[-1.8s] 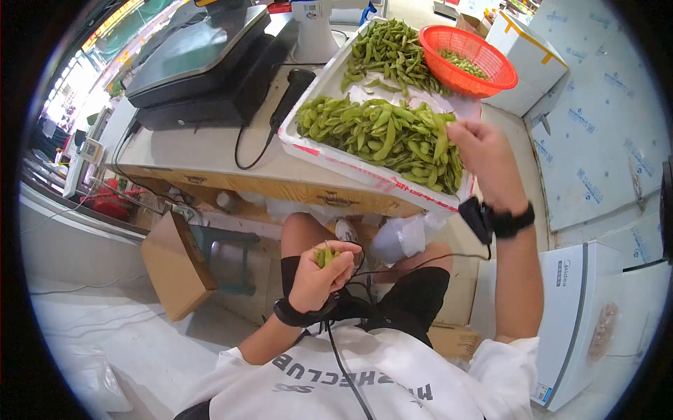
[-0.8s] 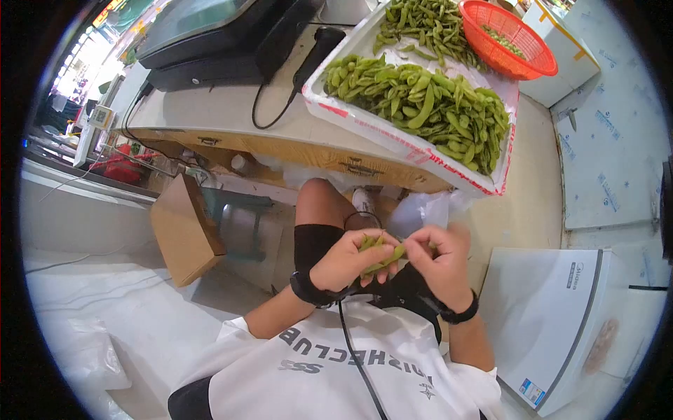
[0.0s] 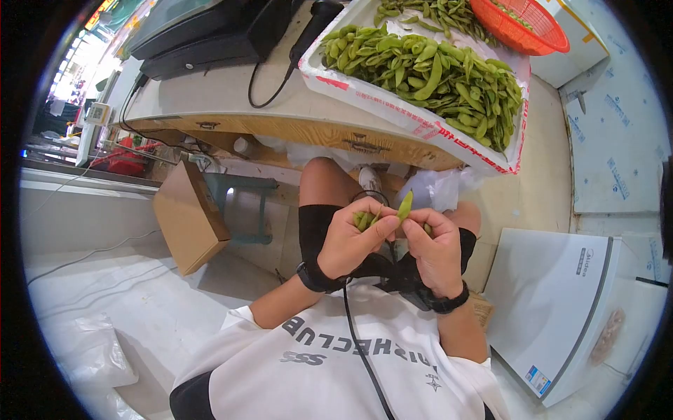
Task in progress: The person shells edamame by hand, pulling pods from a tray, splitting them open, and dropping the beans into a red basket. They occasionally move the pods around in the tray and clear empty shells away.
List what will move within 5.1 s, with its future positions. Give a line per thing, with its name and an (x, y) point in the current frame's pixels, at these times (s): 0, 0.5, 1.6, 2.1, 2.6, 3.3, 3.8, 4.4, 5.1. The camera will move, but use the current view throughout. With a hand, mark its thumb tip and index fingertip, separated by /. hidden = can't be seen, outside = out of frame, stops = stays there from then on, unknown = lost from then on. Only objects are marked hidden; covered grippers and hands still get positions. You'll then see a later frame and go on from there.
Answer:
handful of green edamame pods: (364, 220) (367, 215) (371, 228) (368, 228) (378, 240) (374, 231) (379, 237) (381, 244) (329, 229)
green edamame pod: (405, 207) (409, 206) (403, 210) (401, 214) (399, 220) (402, 217) (405, 217) (423, 237) hidden
handful of shelled edamame beans: (427, 228) hidden hidden hidden (414, 233) hidden hidden (453, 224) (434, 221)
left hand: (392, 219)/(392, 218) (396, 220)/(396, 215) (392, 221)/(391, 220) (387, 221)/(385, 218) (392, 235)/(390, 230) (392, 227)/(388, 222) (393, 230)/(392, 224) (408, 237)/(412, 228) (356, 223)/(362, 218)
right hand: (408, 223)/(404, 221) (410, 215)/(410, 215) (396, 223)/(392, 218) (402, 223)/(396, 223) (397, 229)/(395, 218) (411, 221)/(395, 216) (412, 221)/(398, 214) (441, 219)/(432, 224) (482, 26)/(494, 51)

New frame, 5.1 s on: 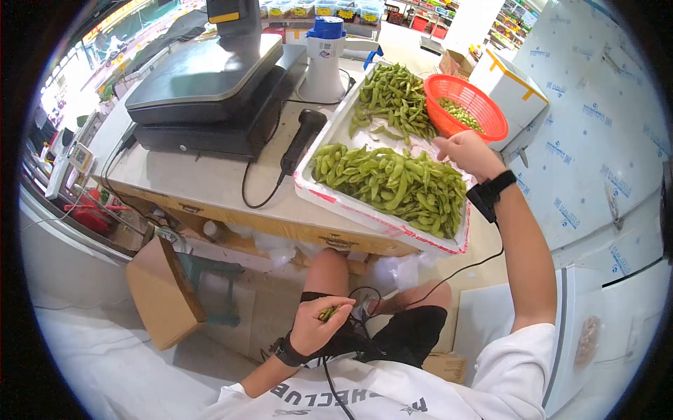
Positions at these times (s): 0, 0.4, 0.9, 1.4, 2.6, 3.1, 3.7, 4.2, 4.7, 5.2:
handful of green edamame pods: (327, 313) (327, 311) (348, 359) (368, 357) (368, 360) (367, 360) (366, 355) (360, 358) (347, 359) (340, 350)
green edamame pod: hidden hidden (365, 361) (398, 352) (394, 357) (391, 354) (389, 354) (400, 350) (437, 165) hidden
handful of shelled edamame beans: (408, 298) (399, 299) (392, 362) (411, 360) (404, 363) (401, 362) (414, 355) (426, 348) (413, 355) (401, 362)
left hand: (348, 307)/(352, 303) (344, 308)/(349, 309) (363, 352)/(365, 357) (390, 356)/(389, 352) (385, 358)/(385, 358) (386, 361)/(381, 357) (382, 352)/(379, 351) (379, 356)/(385, 348) (366, 358)/(372, 352) (353, 353)/(365, 342)
right hand: (438, 142)/(445, 160) (376, 307)/(373, 298) (377, 359)/(377, 359) (400, 356)/(394, 353) (394, 359)/(389, 360) (392, 359)/(389, 361) (394, 357)/(387, 357) (413, 344)/(407, 344) (446, 158)/(446, 165) (400, 318)/(397, 319)

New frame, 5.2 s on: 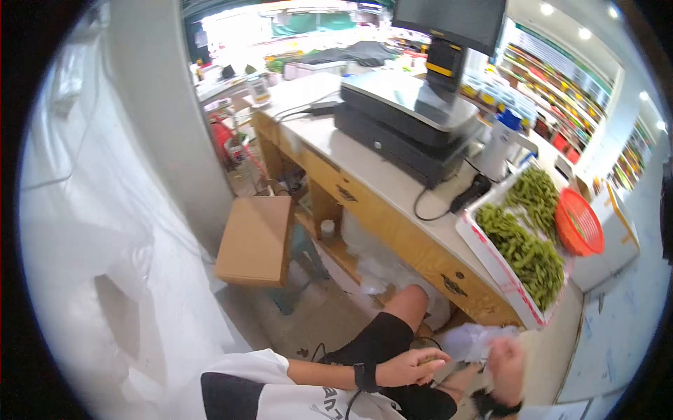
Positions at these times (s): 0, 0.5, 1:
left hand: (440, 364)/(449, 362) (449, 381)/(453, 383) (445, 380)/(449, 377)
right hand: (496, 345)/(490, 348) (447, 382)/(443, 383) (457, 381)/(450, 382)

